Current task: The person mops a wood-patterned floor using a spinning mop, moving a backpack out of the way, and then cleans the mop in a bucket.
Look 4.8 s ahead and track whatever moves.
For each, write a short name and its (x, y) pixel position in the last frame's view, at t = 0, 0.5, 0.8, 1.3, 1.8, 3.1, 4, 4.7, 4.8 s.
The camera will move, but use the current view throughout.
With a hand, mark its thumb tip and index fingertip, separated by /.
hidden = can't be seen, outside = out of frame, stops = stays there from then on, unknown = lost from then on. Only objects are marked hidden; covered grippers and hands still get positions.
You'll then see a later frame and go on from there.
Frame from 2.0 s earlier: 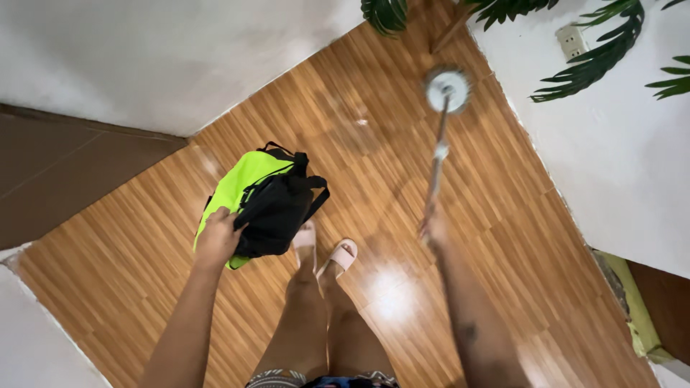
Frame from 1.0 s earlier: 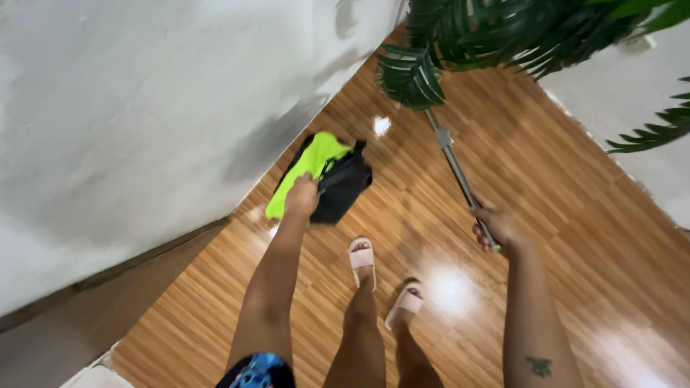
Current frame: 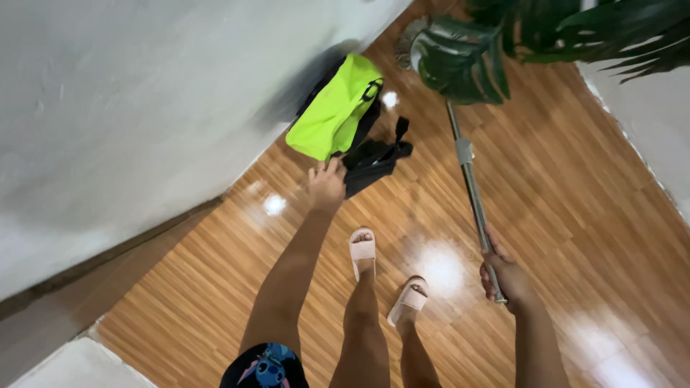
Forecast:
spin mop with metal handle: (464, 151) (454, 155) (446, 160) (457, 217) (554, 166) outside (475, 303) (490, 379) (492, 384)
small black bag with strap: (372, 164) (311, 177) (293, 163) (312, 150) stops
left hand: (342, 178)/(344, 170) (283, 188)/(282, 179) (265, 164)/(263, 154) (321, 195)/(303, 181) (372, 232)/(375, 223) outside outside outside outside
right hand: (485, 253)/(486, 228) (472, 257)/(476, 234) (457, 259)/(464, 236) (462, 326)/(467, 303) (555, 245)/(556, 226) outside/(340, 377) (559, 370)/(544, 343) outside/(544, 382) outside

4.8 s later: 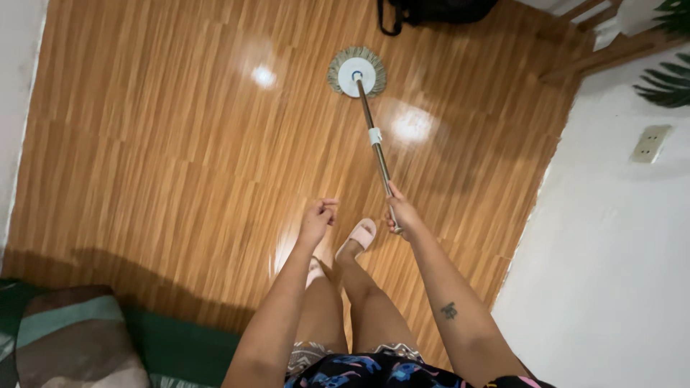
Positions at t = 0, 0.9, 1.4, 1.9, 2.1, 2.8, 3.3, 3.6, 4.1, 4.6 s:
spin mop with metal handle: (375, 136) (290, 193) (273, 184) (301, 254) (374, 289) (414, 186) (450, 311) (441, 251) (450, 218) (465, 301)
left hand: (331, 209)/(335, 203) (235, 282)/(239, 276) (239, 294)/(241, 287) (251, 272)/(254, 265) (283, 268)/(288, 263) (348, 289)/(351, 283) (405, 303)/(409, 299) (382, 296)/(386, 289) (361, 296)/(365, 289) (392, 285)/(396, 280)
right hand: (389, 197)/(390, 184) (326, 237)/(322, 243) (302, 246)/(300, 222) (350, 313)/(346, 293) (412, 367)/(410, 343) (431, 235)/(428, 222) (467, 385)/(464, 364) (446, 306)/(446, 289) (442, 269)/(444, 253) (465, 360)/(463, 341)

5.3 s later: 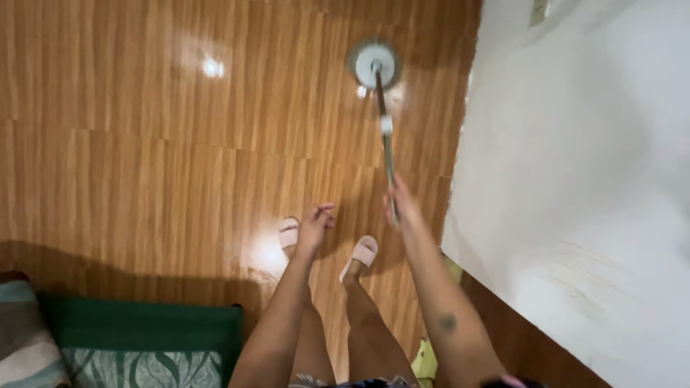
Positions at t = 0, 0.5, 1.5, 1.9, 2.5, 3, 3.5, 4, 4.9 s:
spin mop with metal handle: (386, 125) (417, 189) (445, 212) (454, 126) (464, 150) (467, 229) (479, 102) (456, 157) (328, 230)
left hand: (327, 213)/(332, 207) (348, 199)/(352, 195) (363, 206)/(369, 202) (367, 209)/(372, 205) (375, 226)/(380, 222) (383, 222)/(388, 218) (356, 232)/(361, 226) (363, 252)/(367, 247) (307, 303)/(313, 296)
right hand: (395, 186)/(394, 173) (437, 253)/(434, 238) (460, 280)/(458, 266) (460, 173)/(451, 176) (464, 201)/(455, 211) (478, 295)/(472, 278) (482, 151)/(485, 141) (446, 219)/(452, 205) (347, 291)/(349, 266)

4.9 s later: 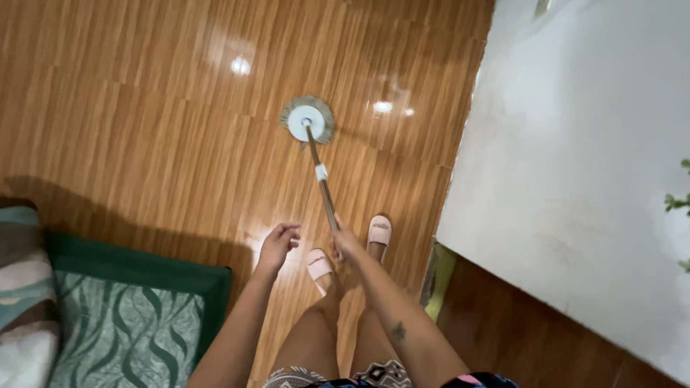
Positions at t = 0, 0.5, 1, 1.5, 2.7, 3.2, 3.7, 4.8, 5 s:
spin mop with metal handle: (321, 172) (425, 189) (461, 87) (426, 130) (361, 177) (277, 64) (267, 121) (263, 91) (253, 84)
left hand: (291, 231)/(297, 228) (386, 199)/(391, 195) (381, 176)/(385, 172) (380, 181)/(384, 175) (342, 180)/(345, 176) (285, 174)/(288, 168) (236, 161)/(240, 157) (248, 131)/(251, 126) (241, 123)/(243, 118)
right hand: (331, 233)/(337, 213) (456, 257)/(454, 241) (471, 131)/(466, 130) (439, 194)/(440, 177) (403, 236)/(398, 220) (310, 104)/(309, 93) (309, 170)/(305, 154) (322, 117)/(318, 107) (310, 102)/(308, 94)

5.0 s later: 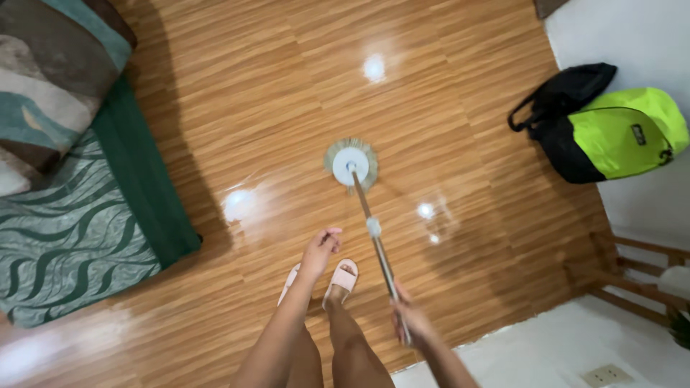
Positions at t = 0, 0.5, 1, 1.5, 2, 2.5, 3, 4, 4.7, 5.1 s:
spin mop with metal handle: (373, 226) (343, 114) (372, 224) (309, 138) (232, 282) (168, 183) (216, 317) (151, 279) (226, 220) (220, 251)
left hand: (334, 237)/(339, 233) (304, 253)/(308, 248) (329, 244)/(334, 238) (266, 270)/(272, 264) (196, 278)/(204, 271) (178, 290)/(186, 285) (168, 335)/(175, 328) (80, 310)/(90, 305) (108, 308)/(119, 305) (116, 324)/(125, 321)
right hand: (392, 300)/(397, 281) (352, 172)/(358, 154) (393, 302)/(395, 280) (315, 195)/(322, 178) (250, 354)/(250, 325) (186, 242)/(192, 224) (253, 387)/(253, 362) (164, 356)/(174, 334) (219, 276)/(230, 261) (205, 319)/(216, 294)

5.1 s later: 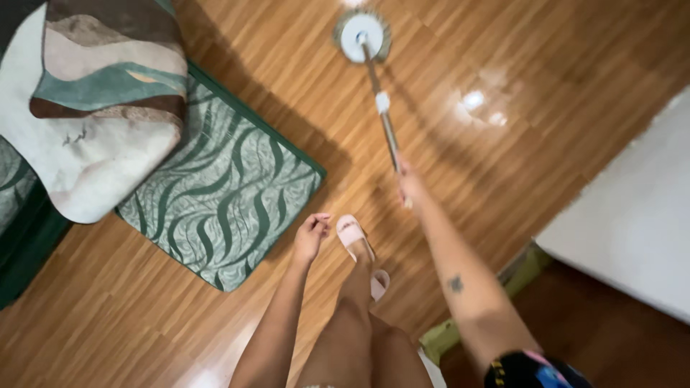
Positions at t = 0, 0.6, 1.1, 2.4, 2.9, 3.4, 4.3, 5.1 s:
spin mop with metal handle: (382, 102) (401, 245) (402, 69) (402, 124) (345, 285) (421, 149) (413, 242) (430, 238)
left hand: (323, 219)/(328, 216) (376, 246)/(383, 243) (325, 182)/(333, 180) (317, 220)/(324, 219) (316, 270)/(324, 268) (335, 212)/(343, 211) (392, 226)/(398, 227) (368, 251)/(374, 251)
right hand: (400, 178)/(396, 153) (420, 327)/(420, 310) (391, 133)/(396, 123) (376, 188)/(389, 176) (316, 364)/(315, 359) (393, 195)/(404, 185) (381, 314)/(387, 302) (395, 300)/(398, 287)

